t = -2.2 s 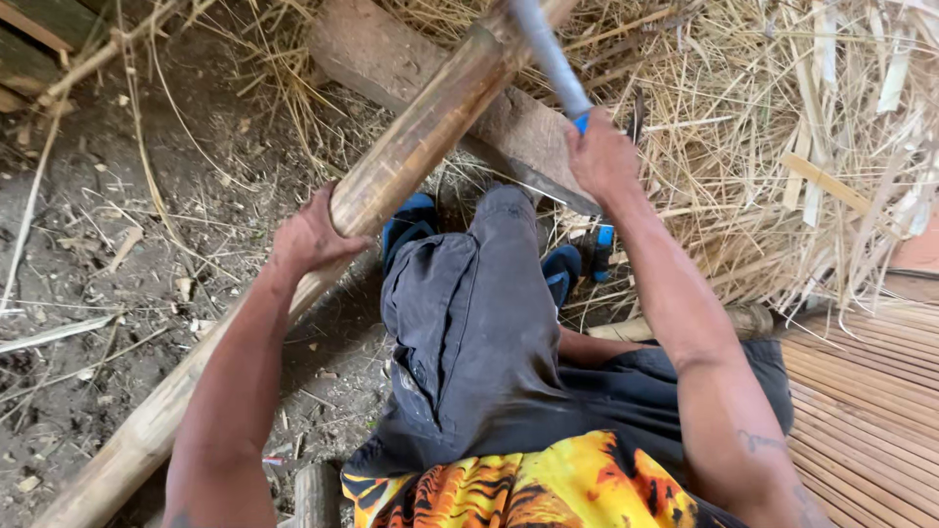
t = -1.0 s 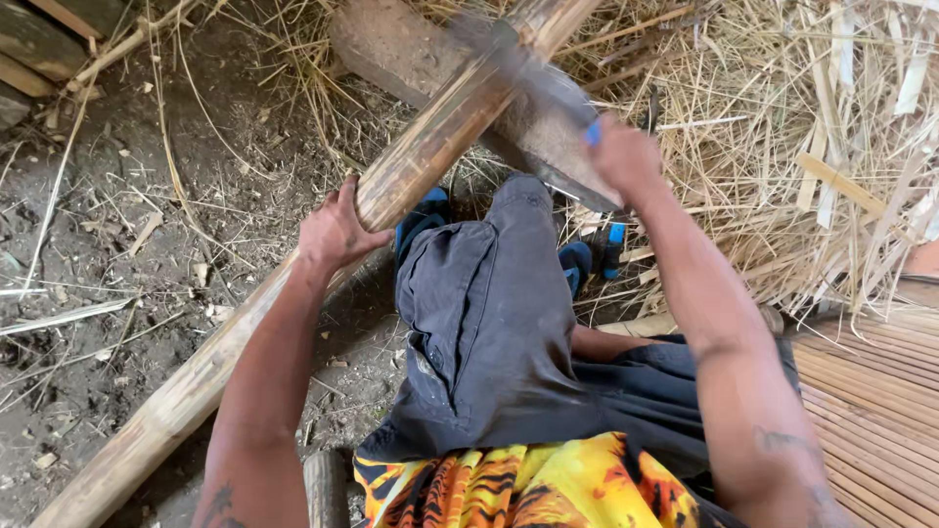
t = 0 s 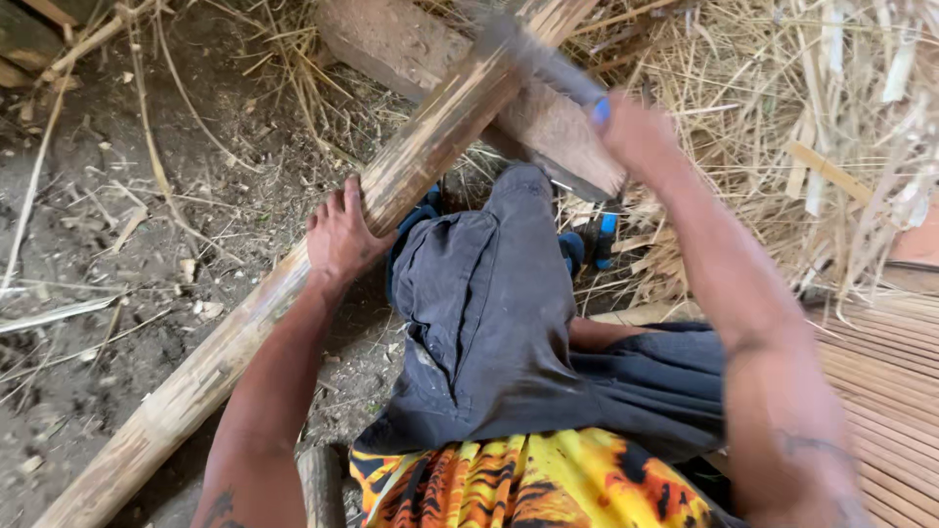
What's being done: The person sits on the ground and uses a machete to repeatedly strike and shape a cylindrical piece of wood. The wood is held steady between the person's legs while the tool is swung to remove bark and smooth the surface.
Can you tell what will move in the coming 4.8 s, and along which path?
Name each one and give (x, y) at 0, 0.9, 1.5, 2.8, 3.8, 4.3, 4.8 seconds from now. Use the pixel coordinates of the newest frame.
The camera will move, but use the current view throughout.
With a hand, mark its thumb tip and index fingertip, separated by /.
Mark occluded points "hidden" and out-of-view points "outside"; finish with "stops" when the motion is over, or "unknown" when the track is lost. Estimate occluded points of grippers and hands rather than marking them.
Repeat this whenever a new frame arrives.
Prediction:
machete with blue-taped handle: (558, 73) (565, 79) (476, 130) (523, 89) (522, 112) (515, 105) (483, 143)
right hand: (580, 123)/(607, 133) (582, 140)/(602, 139) (528, 159)/(549, 154) (567, 134)/(601, 127) (567, 160)/(578, 167) (552, 148)/(581, 149) (569, 142)/(587, 133)

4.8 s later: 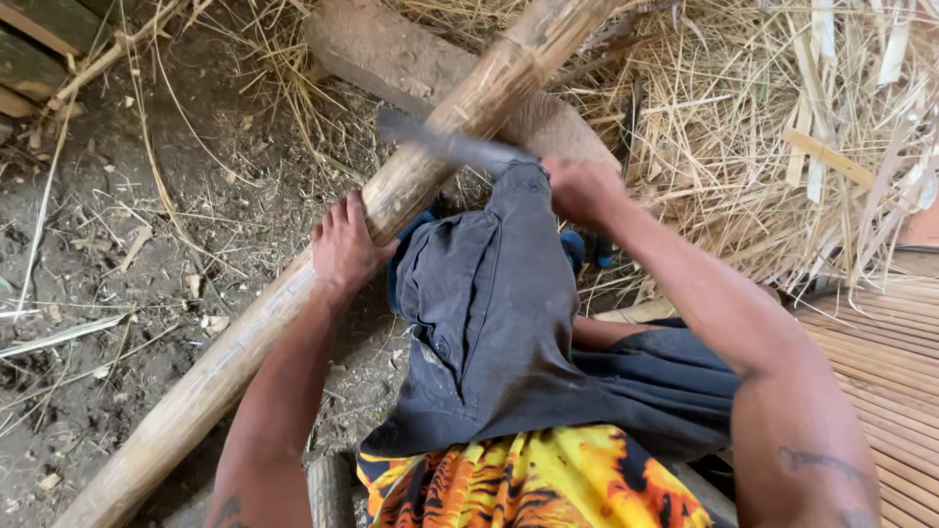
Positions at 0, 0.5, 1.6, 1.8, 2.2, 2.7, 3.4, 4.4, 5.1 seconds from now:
machete with blue-taped handle: (477, 153) (657, 60) (560, 102) (617, 47) (614, 48) (600, 39) (552, 88) (577, 96) (575, 93)
left hand: (398, 249)/(350, 189) (390, 240)/(345, 183) (386, 246)/(342, 185) (381, 241)/(338, 180) (375, 243)/(337, 182) (377, 245)/(339, 193) (395, 246)/(350, 184) (399, 252)/(353, 190) (382, 245)/(345, 170)
right hand: (563, 148)/(580, 138) (651, 104)/(667, 128) (601, 137)/(618, 140) (632, 97)/(646, 112) (612, 100)/(632, 115) (610, 95)/(634, 105) (581, 135)/(608, 140) (608, 145)/(637, 142) (583, 154)/(596, 156)

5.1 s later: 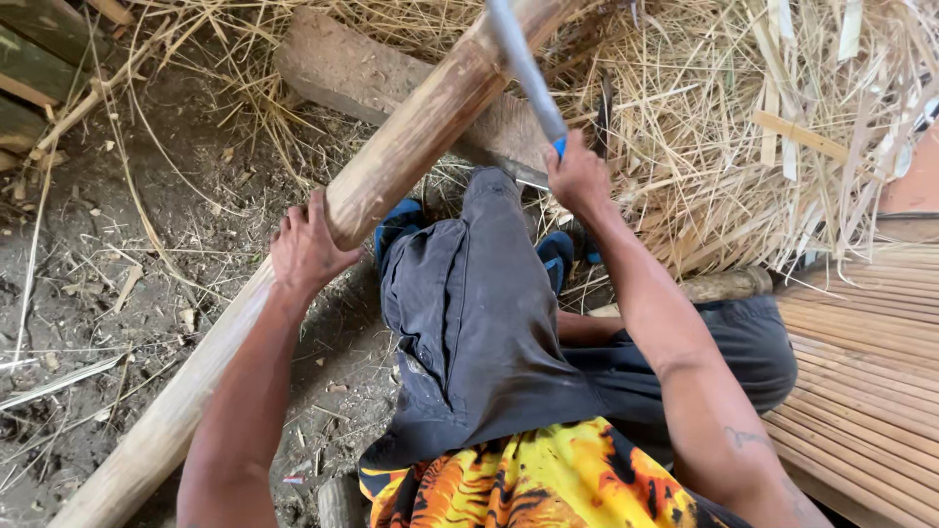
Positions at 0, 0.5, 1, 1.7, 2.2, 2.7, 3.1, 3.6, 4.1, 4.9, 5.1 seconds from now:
machete with blue-taped handle: (537, 91) (497, 96) (475, 100) (554, 56) (566, 65) (521, 82) (428, 186) (500, 126) (634, 91) (574, 97) (539, 116)
long thick bamboo pole: (351, 208) (345, 205) (342, 205) (333, 205) (338, 212) (344, 210) (348, 226) (350, 212) (350, 194) (323, 244) (345, 234)
left hand: (361, 256)/(317, 186) (363, 243)/(314, 181) (356, 245)/(308, 184) (357, 241)/(308, 182) (352, 246)/(307, 188) (366, 257)/(311, 200) (367, 259)/(315, 204) (366, 261)/(317, 209) (391, 233)/(346, 160) (273, 343)/(252, 270) (361, 284)/(319, 214)
right hand: (550, 149)/(564, 151) (526, 150)/(550, 144) (516, 149)/(532, 141) (556, 90)/(582, 99) (560, 106)/(581, 113) (546, 126)/(568, 125) (510, 171)/(541, 163) (544, 131)/(570, 128) (611, 147)/(636, 149) (581, 167)/(598, 150) (557, 173)/(570, 161)

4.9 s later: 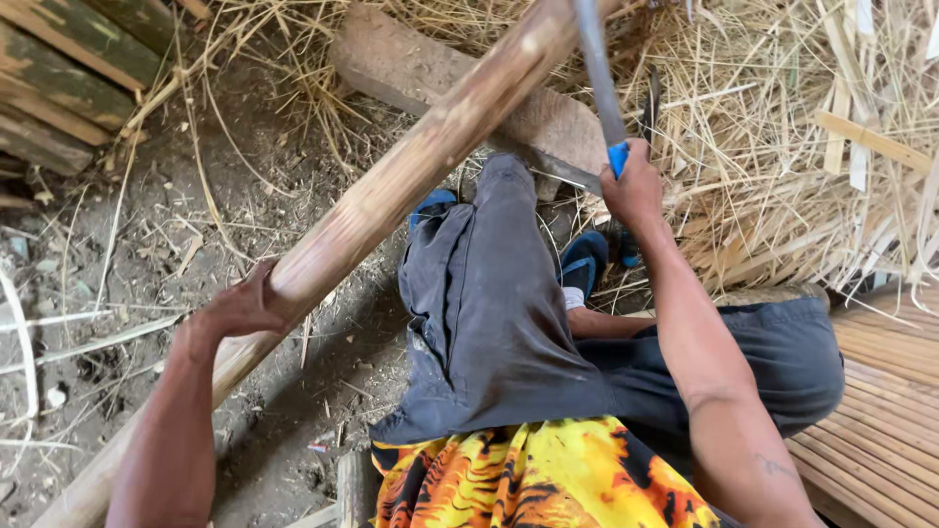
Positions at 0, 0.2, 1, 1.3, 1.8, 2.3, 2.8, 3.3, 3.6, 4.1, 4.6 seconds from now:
machete with blue-taped handle: (603, 91) (564, 111) (424, 192) (455, 141) (453, 187) (439, 175) (463, 132) (490, 146) (523, 61) (504, 92) (667, 45)
long thick bamboo pole: (345, 235) (364, 225) (359, 222) (370, 220) stops
left hand: (292, 327)/(278, 257) (378, 275)/(342, 205) (375, 253)/(334, 206) (379, 251)/(342, 203) (390, 244)/(348, 196) (393, 253)/(347, 204) (395, 252)/(345, 198) (395, 254)/(346, 201) (396, 248)/(348, 193) (397, 249)/(345, 196) (387, 250)/(341, 200)
right hand: (607, 164)/(627, 147) (581, 171)/(595, 158) (489, 189)/(500, 180) (516, 186)/(525, 165) (528, 179)/(538, 180) (565, 129)/(574, 121) (556, 162)/(562, 147) (585, 119)/(588, 117) (581, 114)/(581, 95) (572, 128)/(578, 129) (651, 92)/(679, 80)

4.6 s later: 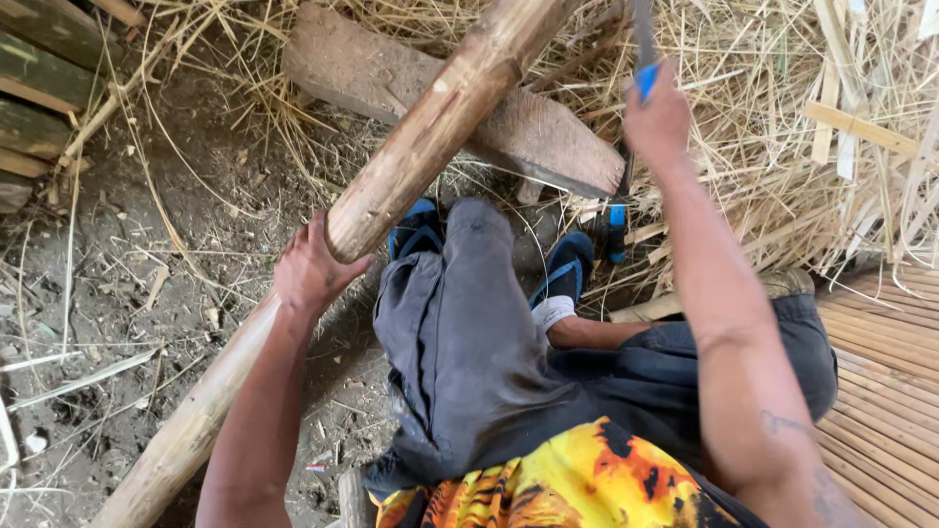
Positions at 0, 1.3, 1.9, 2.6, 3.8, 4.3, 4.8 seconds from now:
machete with blue-taped handle: (644, 37) (518, 116) (506, 157) (566, 79) (511, 81) (588, 33) (493, 104)
long thick bamboo pole: (354, 227) (356, 238) (362, 238) (370, 241) (346, 231) stops
left hand: (370, 263)/(317, 214) (374, 271)/(328, 221) (380, 279)/(331, 222) (387, 277)/(339, 226) (362, 267)/(307, 216) stops
right hand: (630, 86)/(657, 73) (554, 162)/(581, 144) (553, 179)/(577, 166) (593, 134)/(627, 131) (540, 122)/(570, 115) (598, 76)/(621, 85) (525, 146)/(551, 135)

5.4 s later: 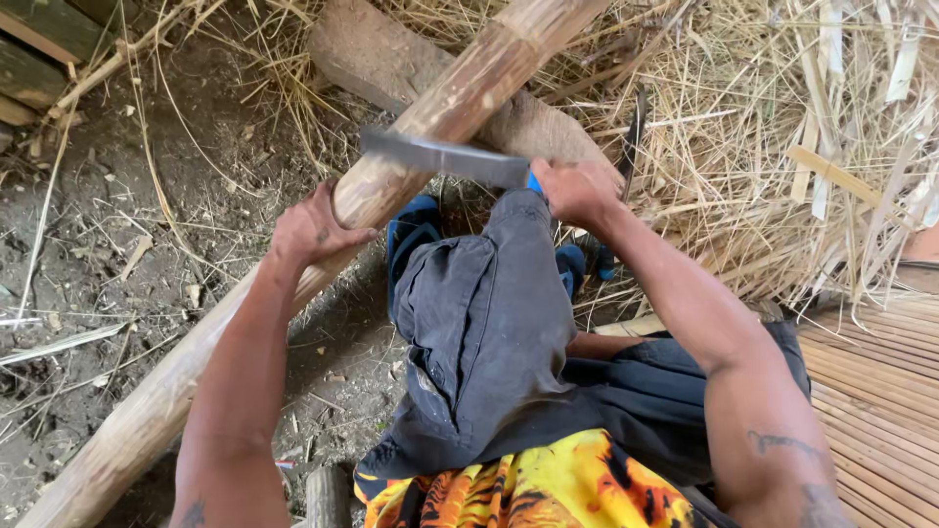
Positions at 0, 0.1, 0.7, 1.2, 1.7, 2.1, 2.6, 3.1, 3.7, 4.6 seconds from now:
machete with blue-taped handle: (477, 166) (547, 88) (502, 137) (589, 70) (643, 58) (565, 78) (560, 96) (628, 79) (606, 100) (503, 145)
long thick bamboo pole: (361, 198) (360, 198) (367, 214) (366, 217) (374, 226) (372, 217) (384, 220) (385, 220) (380, 225) (368, 222)
left hand: (376, 240)/(331, 187) (372, 239)/(326, 184) (377, 248)/(336, 198) (383, 257)/(336, 200) (389, 261)/(339, 196) (389, 263)/(342, 205) (397, 264)/(347, 203) (397, 264)/(350, 203) (390, 266)/(346, 219) (380, 255)/(336, 213)
right hand: (545, 175)/(554, 167) (579, 133)/(595, 128) (543, 179)/(563, 181) (605, 123)/(630, 125) (647, 93)/(664, 114) (588, 123)/(613, 123) (575, 143)/(599, 139) (621, 119)/(641, 133) (617, 160)/(643, 155) (556, 169)/(577, 159)

